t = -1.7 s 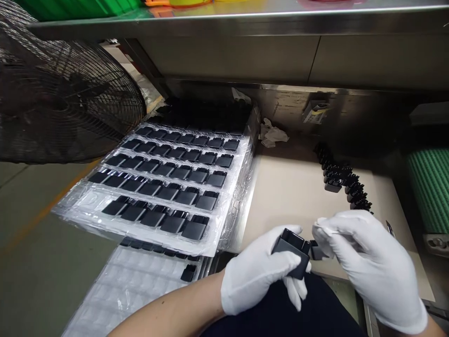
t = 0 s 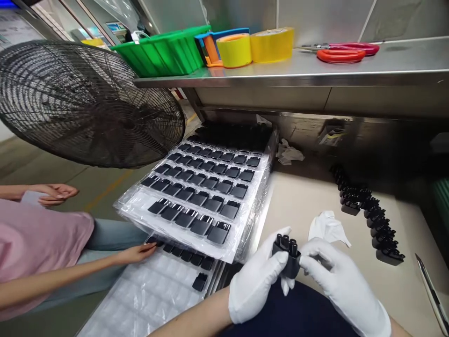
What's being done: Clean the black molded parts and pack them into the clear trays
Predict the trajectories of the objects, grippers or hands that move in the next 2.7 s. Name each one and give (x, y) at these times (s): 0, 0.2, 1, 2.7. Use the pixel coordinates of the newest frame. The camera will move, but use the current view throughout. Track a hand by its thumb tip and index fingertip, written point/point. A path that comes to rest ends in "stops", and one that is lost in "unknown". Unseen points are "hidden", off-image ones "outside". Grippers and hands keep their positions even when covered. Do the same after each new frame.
black molded part: (286, 256) (278, 250) (260, 246) (311, 268)
left hand: (286, 251)/(288, 230) (282, 254)/(290, 230) (243, 236)/(286, 233) (308, 270)/(308, 251)
right hand: (296, 255)/(300, 273) (290, 262)/(289, 272) (297, 250)/(294, 256) (304, 286)/(304, 285)

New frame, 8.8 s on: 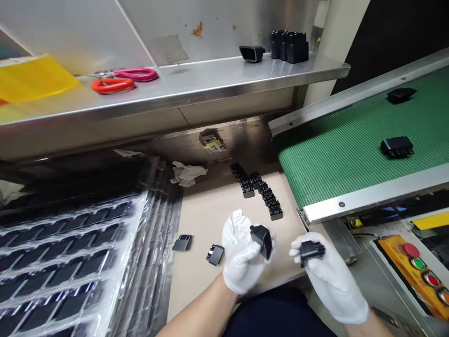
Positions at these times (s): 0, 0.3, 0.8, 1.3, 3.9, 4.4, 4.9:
black molded part: (248, 274) (248, 274) hidden hidden (249, 272) (266, 324) (250, 310)
black molded part: (262, 241) (312, 286) outside outside hidden hidden hidden
black molded part: (311, 252) (384, 300) hidden hidden hidden hidden hidden
black air blow gun: hidden hidden hidden hidden hidden (384, 301) (373, 313)
left hand: (264, 241)/(267, 238) (308, 290)/(328, 284) unknown
right hand: (304, 258)/(297, 245) (408, 309)/(368, 291) unknown

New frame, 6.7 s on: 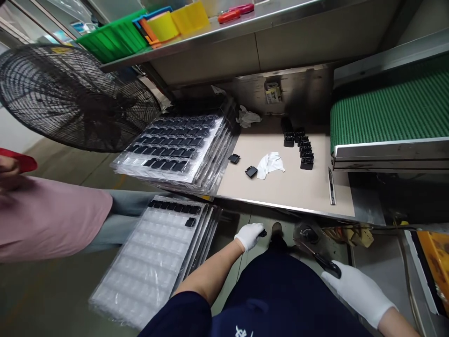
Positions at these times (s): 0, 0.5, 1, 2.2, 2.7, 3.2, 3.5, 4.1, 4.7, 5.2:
black molded part: (262, 232) (261, 225) (267, 224) (221, 164) (216, 159) (220, 148) (220, 149) (222, 157) stops
white wiping cloth: (270, 164) (270, 164) (270, 164) (270, 164) (267, 166) (254, 163) (241, 159) (236, 167) (245, 164) (240, 169)
left hand: (264, 237)/(264, 232) (263, 228)/(261, 224) (266, 230)/(267, 226) (219, 156)/(231, 166) (216, 151)/(225, 159) (219, 145)/(227, 147) (221, 145)/(228, 148) (225, 154)/(231, 155) stops

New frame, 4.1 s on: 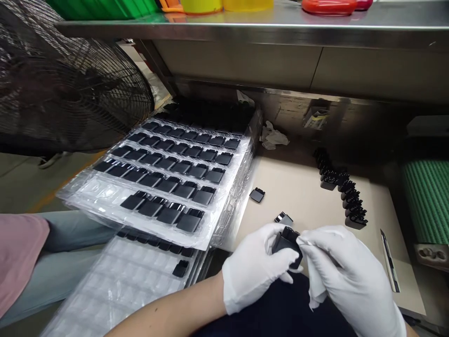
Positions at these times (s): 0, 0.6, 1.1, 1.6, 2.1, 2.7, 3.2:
black molded part: (287, 247) (290, 251) (289, 251) (289, 252) (290, 253) (293, 257) (287, 242)
white wiping cloth: (314, 271) (321, 261) (309, 263) (313, 263) (312, 268) (319, 268) (324, 242)
left hand: (300, 252)/(298, 240) (304, 255)/(303, 250) (306, 254)/(310, 250) (307, 254)/(310, 251) (307, 258)/(310, 254) (309, 262)/(316, 251) (294, 252)/(292, 226)
right hand: (311, 248)/(305, 244) (318, 234)/(315, 236) (305, 234)/(305, 250) (308, 239)/(308, 258) (308, 238)/(314, 261) (312, 235)/(310, 250) (334, 223)/(332, 231)

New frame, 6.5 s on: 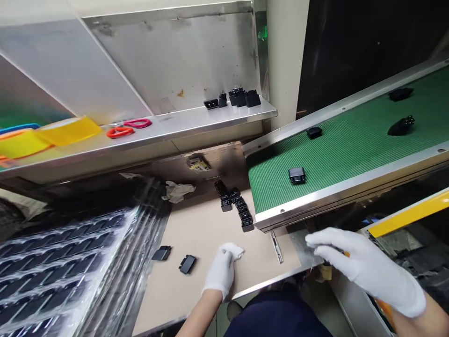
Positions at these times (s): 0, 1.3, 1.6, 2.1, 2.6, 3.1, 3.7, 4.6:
black molded part: (297, 175) (184, 283) (184, 291) (176, 296) (174, 300) (171, 300) (175, 323) (145, 313)
white wiping cloth: (232, 251) (206, 261) stops
left hand: (235, 258)/(237, 258) (143, 301)/(203, 261) (139, 308)/(196, 272) (140, 301)/(194, 291) (140, 306)/(191, 300) (142, 307)/(189, 299) (170, 336)/(198, 325) (133, 336)/(166, 307)
right hand: (316, 253)/(305, 246) (191, 286)/(167, 287) (182, 293)/(184, 263) (172, 300)/(171, 270) (171, 305)/(169, 280) (169, 302)/(164, 283) (200, 316)/(178, 308) (196, 297)/(185, 273)

